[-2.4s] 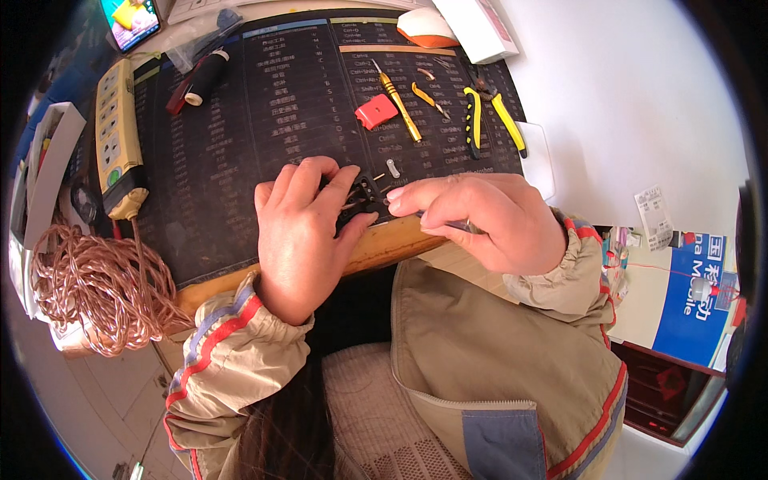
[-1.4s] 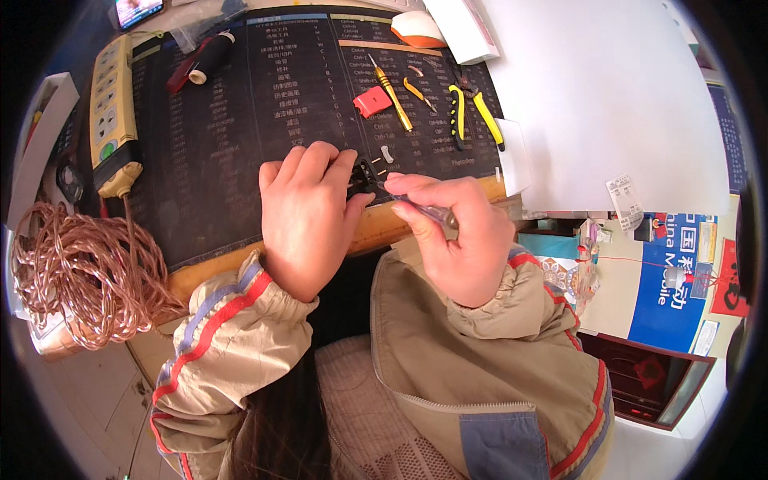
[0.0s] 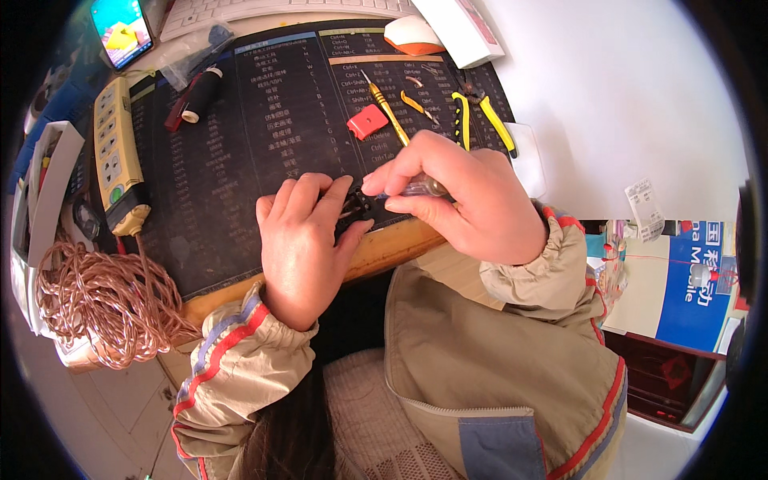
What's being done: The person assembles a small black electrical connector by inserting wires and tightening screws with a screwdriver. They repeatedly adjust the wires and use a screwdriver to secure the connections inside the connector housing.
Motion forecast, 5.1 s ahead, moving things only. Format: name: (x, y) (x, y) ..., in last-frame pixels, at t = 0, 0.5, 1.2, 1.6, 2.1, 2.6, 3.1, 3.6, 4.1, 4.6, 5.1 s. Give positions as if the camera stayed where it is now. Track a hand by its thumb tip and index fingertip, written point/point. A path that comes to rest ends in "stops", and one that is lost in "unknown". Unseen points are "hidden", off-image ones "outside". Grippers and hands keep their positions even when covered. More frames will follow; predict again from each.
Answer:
clear-handled screwdriver: (416, 187) (393, 168) (370, 189) (377, 191) (388, 161) (383, 170) (392, 162) (384, 181) (378, 186) (370, 190) (387, 168)
right hand: (398, 195)/(403, 184) (360, 187)/(376, 150) (362, 209)/(329, 175) (363, 213)/(339, 179) (371, 178)/(375, 151) (381, 181)/(370, 153) (372, 177)/(387, 151) (384, 195)/(352, 170) (380, 200)/(354, 185) (358, 204)/(333, 163) (371, 184)/(383, 160)

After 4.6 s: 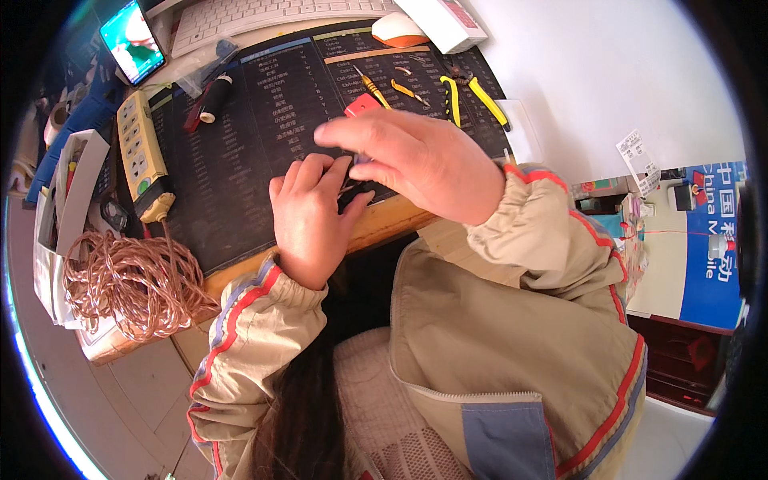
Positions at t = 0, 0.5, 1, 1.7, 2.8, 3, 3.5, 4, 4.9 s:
black electrical plug: (352, 182) (357, 180) (350, 173) (359, 178) (362, 205) (363, 214) (355, 255) (349, 251) (375, 234)
clear-handled screwdriver: (361, 158) (378, 142) (464, 125) hidden hidden hidden hidden (399, 247) (425, 219)
copper-colored twisted cable: (134, 283) (134, 283) (134, 283) (133, 287) (133, 294) (132, 297) (132, 303) stops
left hand: (362, 197)/(350, 160) (361, 200)/(346, 161) (349, 199)/(339, 162) (314, 212)/(314, 215) (321, 238)/(317, 226) (318, 240)/(330, 227) (335, 268)/(334, 249) (329, 261)/(335, 257) (336, 270)/(343, 253)
right hand: (354, 174)/(325, 136) (366, 158)/(373, 135) (446, 127)/(430, 109) (380, 201)/(356, 158) (380, 228)/(340, 185) (380, 239)/(342, 195) (380, 264)/(341, 244) (365, 277)/(330, 234) (384, 265)/(354, 207)

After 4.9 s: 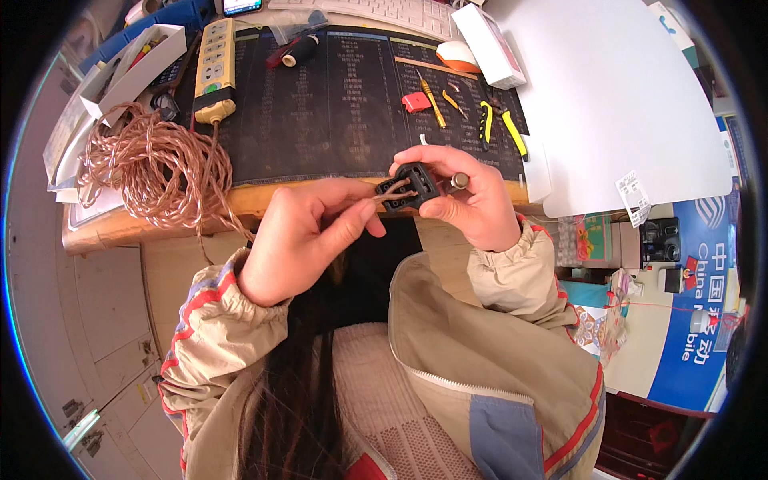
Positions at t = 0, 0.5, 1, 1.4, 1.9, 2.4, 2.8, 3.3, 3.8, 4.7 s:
black electrical plug: (410, 187) (411, 181) (391, 205) (371, 186) (361, 148) (369, 143) (367, 146) (359, 152) (358, 149) (352, 153)
clear-handled screwdriver: (456, 182) (459, 177) (437, 203) (429, 189) (443, 163) (452, 154) (441, 143) (397, 130) (401, 129) (393, 129)
copper-colored twisted cable: (158, 166) (151, 181) (163, 158) (174, 145) (175, 146) (179, 140) (175, 145) (172, 148) stops
small gray cord clamp: (425, 140) (425, 140) (425, 140) (425, 140) (418, 146) (420, 136) (401, 144) (375, 154) (374, 152) (368, 156)
left hand: (367, 208)/(373, 202) (360, 186)/(380, 202) (356, 214)/(360, 235) (344, 188)/(352, 204) (339, 158)/(332, 147) (338, 174)/(352, 151) (339, 181)/(351, 156) (341, 178)/(355, 156) (343, 169)/(349, 152) (337, 178)/(350, 155)
right hand: (412, 213)/(400, 159) (416, 203)/(401, 153) (392, 234)/(386, 180) (388, 218)/(394, 138) (424, 159)/(432, 149) (423, 150)/(424, 138) (401, 148)/(390, 139) (372, 148)/(372, 144) (370, 144)/(366, 140) (365, 149)/(362, 141)

